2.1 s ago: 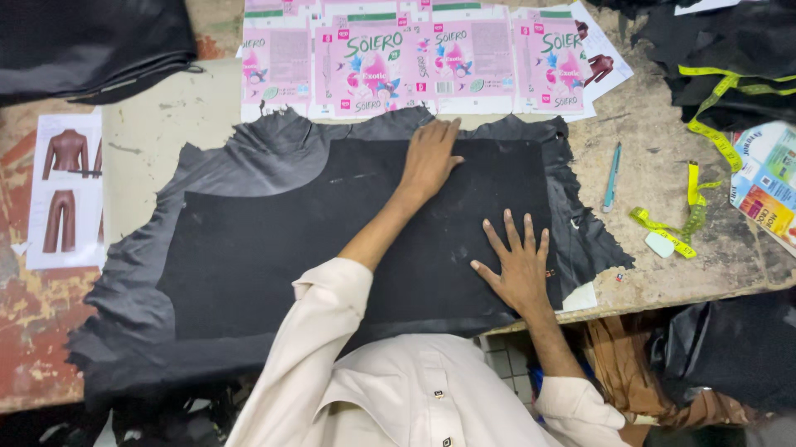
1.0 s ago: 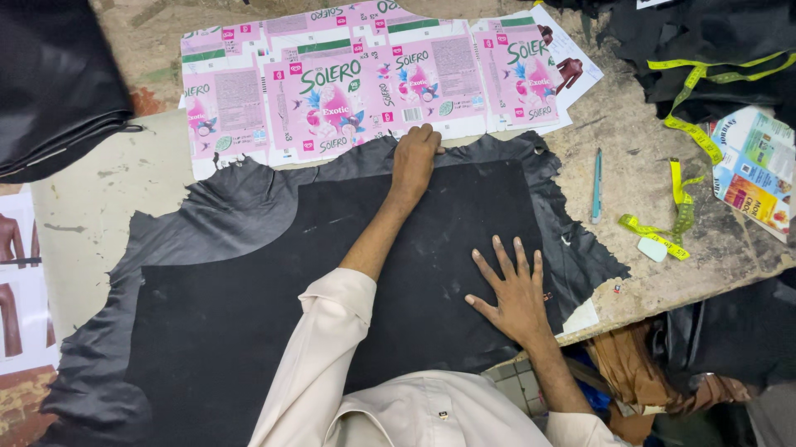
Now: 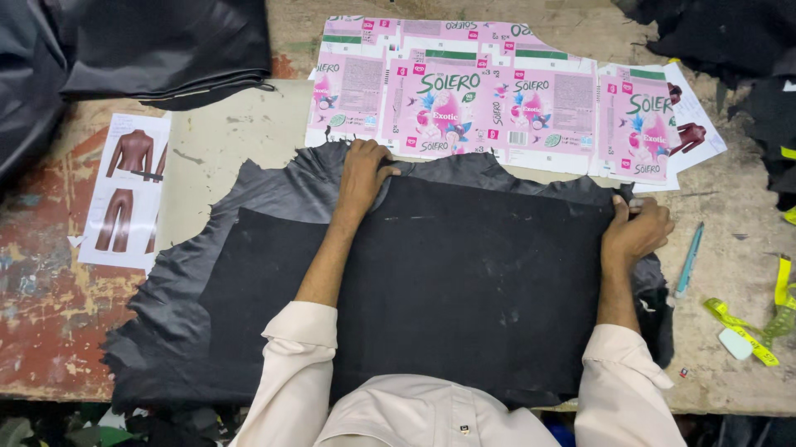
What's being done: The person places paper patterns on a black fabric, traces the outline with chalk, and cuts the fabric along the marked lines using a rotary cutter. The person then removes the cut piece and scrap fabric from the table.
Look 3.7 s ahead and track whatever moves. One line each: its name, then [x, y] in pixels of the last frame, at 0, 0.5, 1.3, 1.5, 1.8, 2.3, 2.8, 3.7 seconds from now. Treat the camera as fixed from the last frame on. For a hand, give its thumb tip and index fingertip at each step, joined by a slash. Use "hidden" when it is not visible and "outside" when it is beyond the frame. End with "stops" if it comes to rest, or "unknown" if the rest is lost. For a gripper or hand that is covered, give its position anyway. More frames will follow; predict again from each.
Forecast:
shiny black leather hide: [298, 192] [304, 197] [296, 192] [289, 191] [289, 191] [325, 189] [338, 188] [328, 206]
matte black garment panel: [404, 292] [405, 299] [407, 283] [406, 283] [406, 283] [402, 296] [410, 284] [452, 307]
left hand: [397, 168]/[386, 161] [387, 160]/[378, 159] [386, 143]/[360, 114] [365, 126]/[307, 94] [342, 92]/[297, 48] [418, 285]/[415, 249] [387, 296]/[359, 252] [375, 293]/[342, 251]
right hand: [615, 200]/[636, 201] [624, 210]/[638, 218] [630, 189]/[646, 178] [578, 181]/[579, 159] [583, 143]/[573, 127] [487, 321]/[513, 282] [561, 309]/[589, 280] [526, 298]/[563, 270]

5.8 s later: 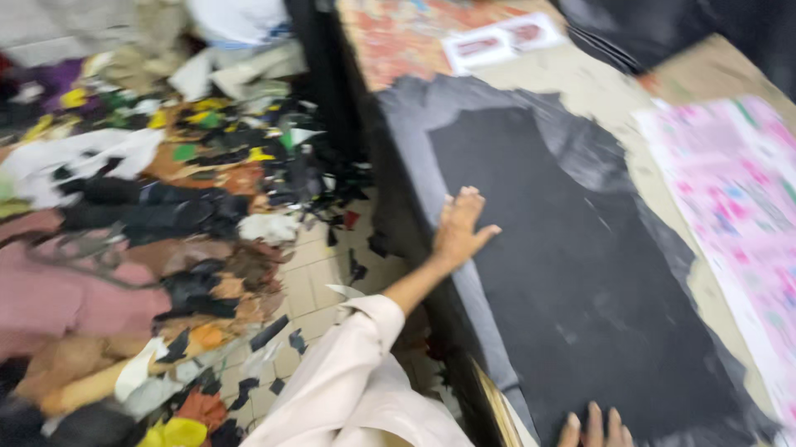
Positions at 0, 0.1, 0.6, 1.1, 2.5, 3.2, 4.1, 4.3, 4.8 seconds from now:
left hand: [500, 229]/[483, 196] [498, 229]/[480, 195] [504, 226]/[484, 188] [505, 233]/[487, 194] [507, 222]/[490, 184] [496, 228]/[484, 191] [490, 219]/[479, 191] stops
right hand: [571, 416]/[596, 408] [569, 421]/[593, 413] [561, 423]/[588, 409] [557, 430]/[580, 415] [543, 427]/[569, 412] outside outside/[563, 446] outside/[564, 446] outside

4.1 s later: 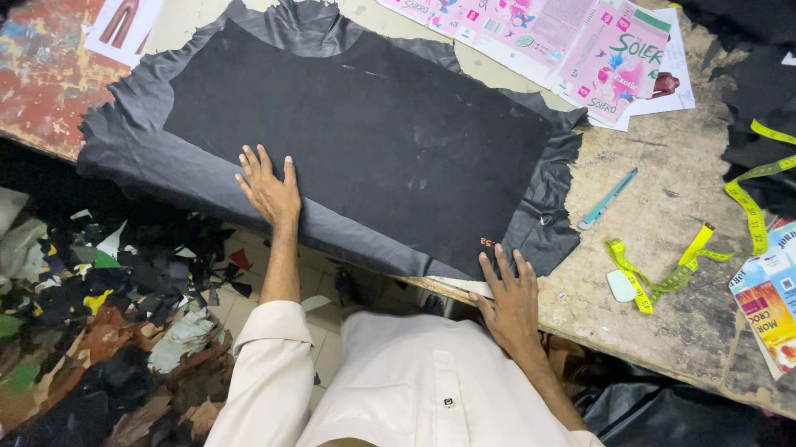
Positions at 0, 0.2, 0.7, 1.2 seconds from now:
left hand: [290, 157]/[258, 144] [288, 157]/[257, 144] [291, 156]/[260, 141] [418, 197]/[416, 168]
right hand: [471, 293]/[483, 254] [470, 294]/[484, 254] [495, 293]/[500, 264] [528, 269]/[548, 257]

